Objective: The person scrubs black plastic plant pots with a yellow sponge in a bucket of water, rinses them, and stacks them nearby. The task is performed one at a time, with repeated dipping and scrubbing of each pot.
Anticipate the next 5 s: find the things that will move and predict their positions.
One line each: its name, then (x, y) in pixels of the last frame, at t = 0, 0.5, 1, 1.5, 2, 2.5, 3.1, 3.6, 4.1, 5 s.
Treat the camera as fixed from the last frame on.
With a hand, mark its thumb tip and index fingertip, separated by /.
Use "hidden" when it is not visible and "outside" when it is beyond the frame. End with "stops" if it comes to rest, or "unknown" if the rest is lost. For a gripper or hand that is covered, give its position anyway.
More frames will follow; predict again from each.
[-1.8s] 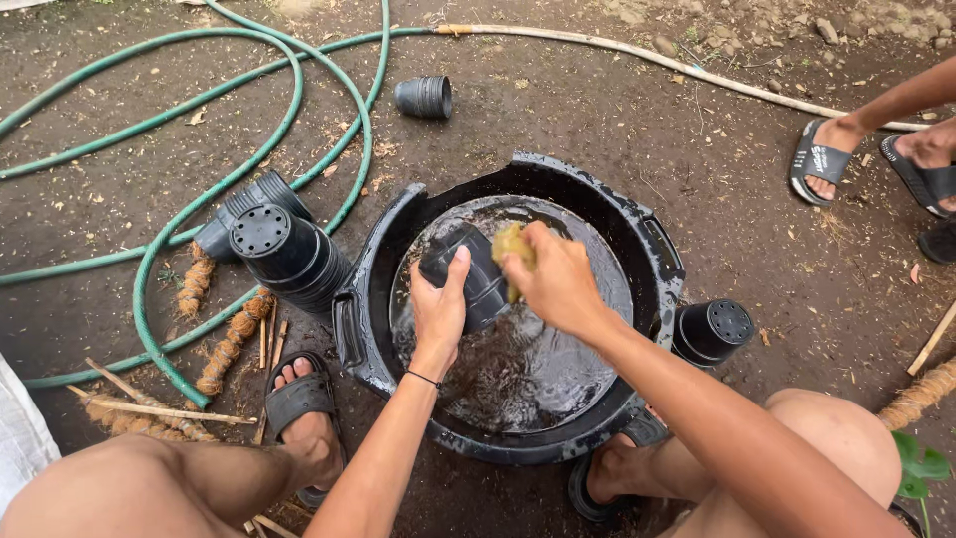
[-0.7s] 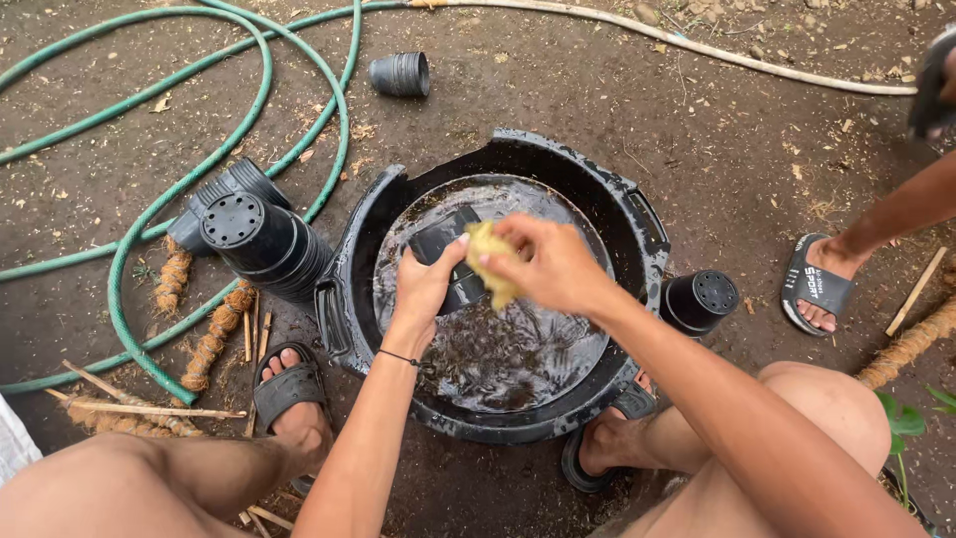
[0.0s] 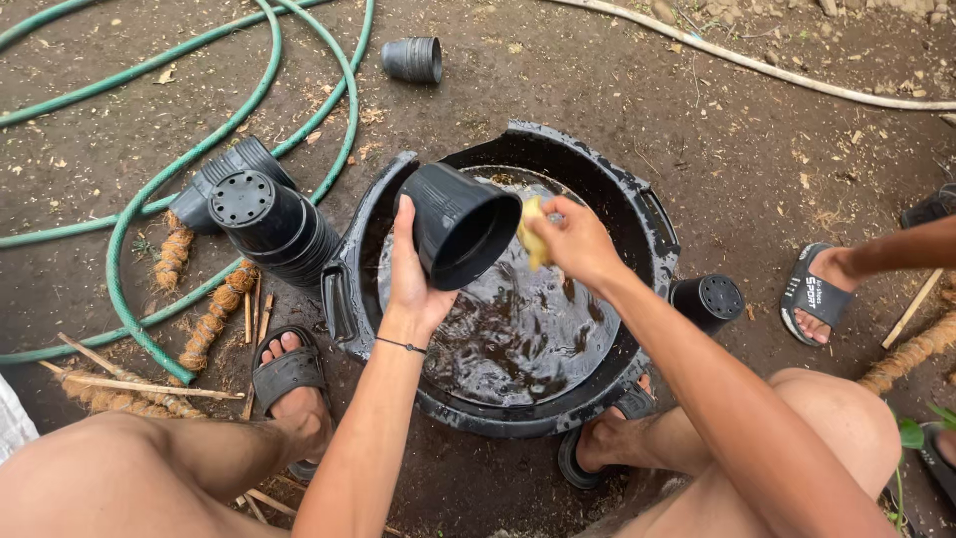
black plastic plant pot: (459, 224) (453, 221) (463, 225) (464, 234) (487, 243) (466, 241) (493, 241) (483, 240) (483, 238) (486, 231)
yellow sponge: (533, 230) (531, 239) (527, 249) (483, 256) (485, 235) (498, 241) (479, 242) (463, 244) (457, 258) (468, 238)
left hand: (398, 206)/(450, 199) (393, 200)/(449, 192) (418, 201)/(466, 205) (416, 217)/(456, 216) (422, 231)/(484, 228) (414, 233)/(465, 222) (428, 237)/(488, 221) (438, 242)/(481, 228) (427, 236)/(478, 230) (417, 222)/(481, 211)
right hand: (530, 231)/(533, 230) (548, 357)/(546, 323) (534, 265)/(539, 229) (495, 283)/(494, 254) (496, 219)/(479, 220) (507, 269)/(499, 253) (476, 239)/(474, 229) (493, 269)/(477, 250) (486, 269)/(457, 254) (493, 254)/(466, 224)

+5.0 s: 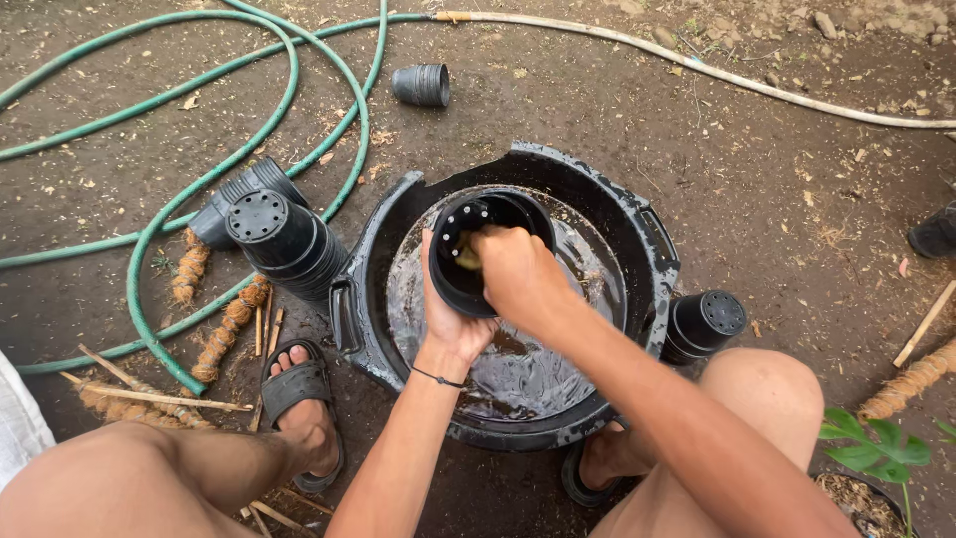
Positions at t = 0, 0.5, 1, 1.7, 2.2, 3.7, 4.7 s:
yellow sponge: (469, 253) (463, 270) hidden hidden hidden (496, 249) hidden
left hand: (420, 237)/(482, 227) (429, 240)/(491, 234) (428, 238)/(484, 227) (433, 230)/(479, 231) (436, 227)/(478, 228) (423, 227)/(470, 222) (455, 242)/(495, 234)
right hand: (494, 268)/(468, 240) (491, 283)/(468, 273) (473, 264)/(455, 248) (476, 279)/(479, 268) (478, 277)/(479, 258) (505, 275)/(506, 253) (498, 255)/(496, 241)

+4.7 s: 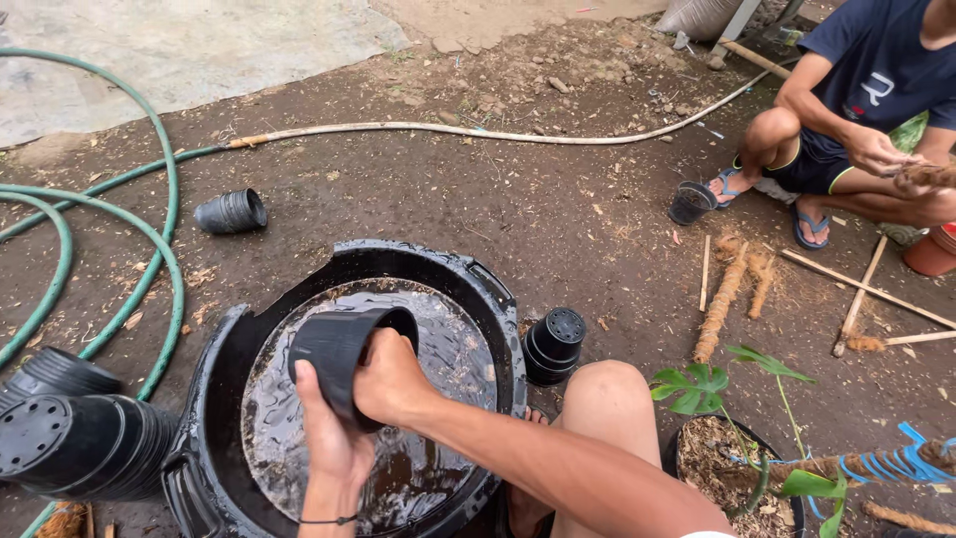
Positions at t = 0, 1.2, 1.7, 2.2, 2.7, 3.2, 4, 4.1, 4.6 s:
black plastic plant pot: (347, 359) (289, 372) (295, 375) (262, 375) (313, 378) (365, 360) (372, 416) (376, 399) (371, 429)
yellow sponge: hidden (325, 415) (317, 420) (410, 454) (460, 429) stops
left hand: (289, 367)/(336, 341) (217, 371)/(277, 341) (227, 372)/(273, 351) (180, 384)/(244, 338) (252, 383)/(318, 372) (349, 440)/(321, 414) (334, 444)/(315, 433) (337, 448)/(319, 435) (350, 446)/(324, 436)
right hand: (339, 363)/(334, 349) (357, 411)/(327, 413) (321, 431)/(310, 413) (409, 461)/(410, 441) (368, 374)/(346, 358) (417, 366)/(378, 341) (408, 406)/(409, 382) (410, 409)/(407, 380) (401, 422)/(411, 411)

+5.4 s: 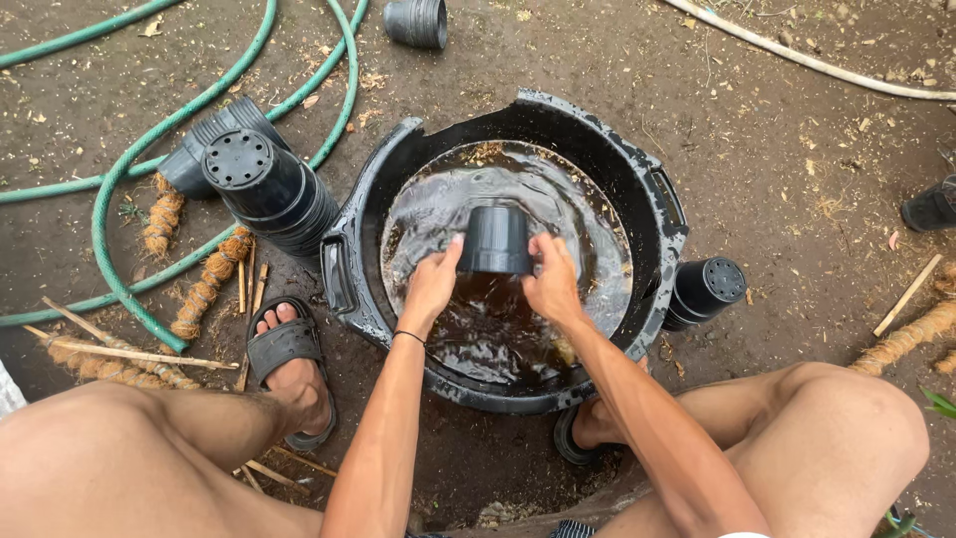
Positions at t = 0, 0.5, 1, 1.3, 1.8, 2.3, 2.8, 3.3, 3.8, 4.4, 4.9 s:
black plastic plant pot: (496, 241) (524, 212) (726, 186) (743, 271) (716, 281) stops
stack of nested black pots: (272, 188) (272, 188) (272, 188) (272, 188) (272, 188) (272, 188) (272, 188) (267, 182) (268, 145) (419, 149) (385, 142)
black plastic plant pot: (251, 169) (251, 169) (251, 169) (251, 169) (251, 169) (251, 169) (251, 169) (250, 160) (230, 103) (357, 110) (323, 96)
left hand: (459, 239)/(453, 257) (506, 257)/(470, 204) (557, 269)/(537, 218) (501, 247)/(496, 231) (482, 243)/(478, 228) (303, 78)/(290, 64) (286, 182)/(201, 118) (293, 181)/(234, 123) (253, 94)/(199, 62) (319, 78)/(307, 64) (286, 48)/(307, 89)
right hand: (529, 272)/(533, 251) (519, 244)/(560, 171) (679, 222)/(764, 164) (726, 270)/(794, 252) (692, 312)/(724, 280) (658, 210)/(655, 171) (583, 232)/(582, 182) (549, 233)/(545, 182) (531, 238)/(522, 185) (455, 163)/(457, 145) (438, 173)/(447, 175)

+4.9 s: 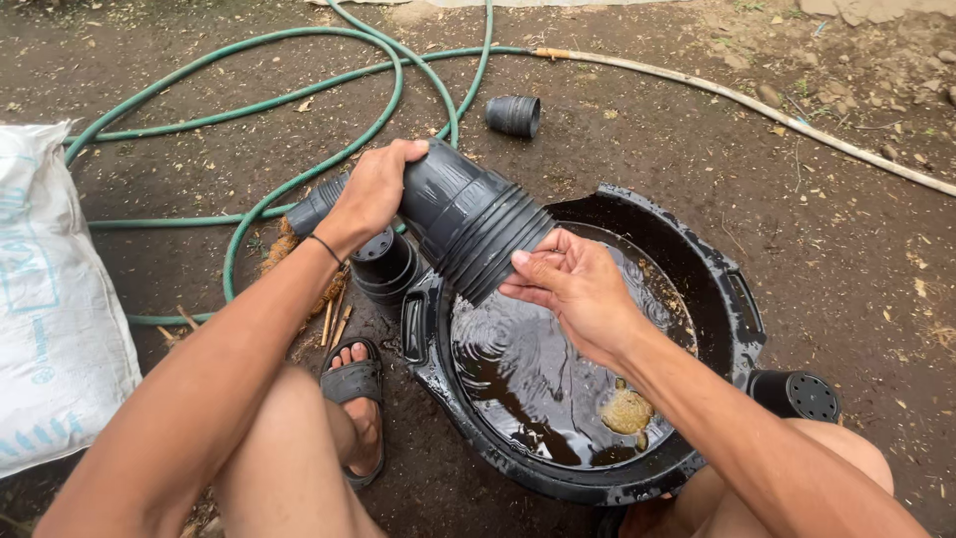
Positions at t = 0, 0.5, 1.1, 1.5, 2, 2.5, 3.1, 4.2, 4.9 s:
stack of nested black pots: (482, 227) (491, 224) (512, 204) (514, 163) (533, 219) (550, 250) (563, 217) (544, 194) (566, 302)
black plastic plant pot: (442, 190) (455, 189) (468, 179) (497, 114) (562, 223) (581, 255) (592, 256) (562, 252) (520, 297)
left hand: (415, 144)/(422, 173) (438, 156)/(407, 142) (491, 195)/(414, 119) (512, 205)/(501, 161) (505, 279)/(498, 151) (504, 313)/(520, 183) (509, 236)/(487, 182) (550, 231)/(546, 218) (493, 351)/(536, 237)
right hand: (522, 256)/(530, 259) (530, 253)/(539, 255) (536, 255)/(551, 252) (558, 234)/(551, 222) (650, 206)/(633, 174) (581, 263)/(598, 213) (639, 233)/(611, 228) (593, 252)/(584, 247) (567, 318)/(562, 313)

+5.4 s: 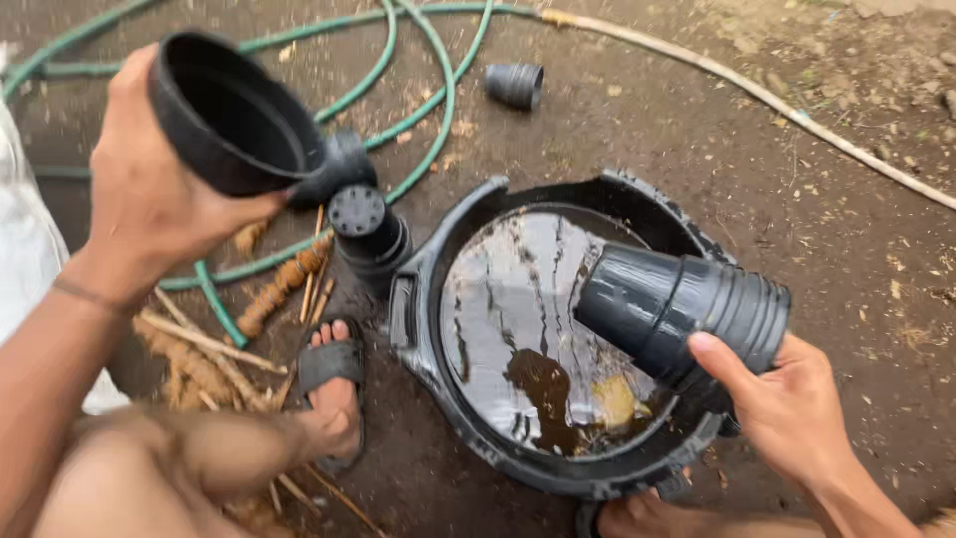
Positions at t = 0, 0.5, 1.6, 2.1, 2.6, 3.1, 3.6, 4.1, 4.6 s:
stack of nested black pots: (684, 314) (524, 268) (385, 248) (372, 253) (373, 245) (375, 235) (377, 222) stops
black plastic plant pot: (232, 117) (256, 130) (183, 119) (183, 119) (269, 116) (513, 225) (562, 331) (524, 349) (536, 328)
left hand: (301, 192)/(209, 51) (299, 210)/(174, 53) (287, 208)/(46, 44) (279, 216)/(48, 33) (316, 223)/(159, 16) (472, 285)/(492, 144) (506, 271)/(501, 259) (490, 303)/(497, 264) (485, 317)/(483, 286)
right hand: (690, 338)/(687, 320) (538, 268)/(543, 246) (405, 170)/(403, 188) (383, 180)/(415, 153) (417, 238)/(393, 225) (606, 243)/(552, 170) (604, 331)/(567, 281) (556, 358)/(561, 344) (561, 359)/(567, 332)

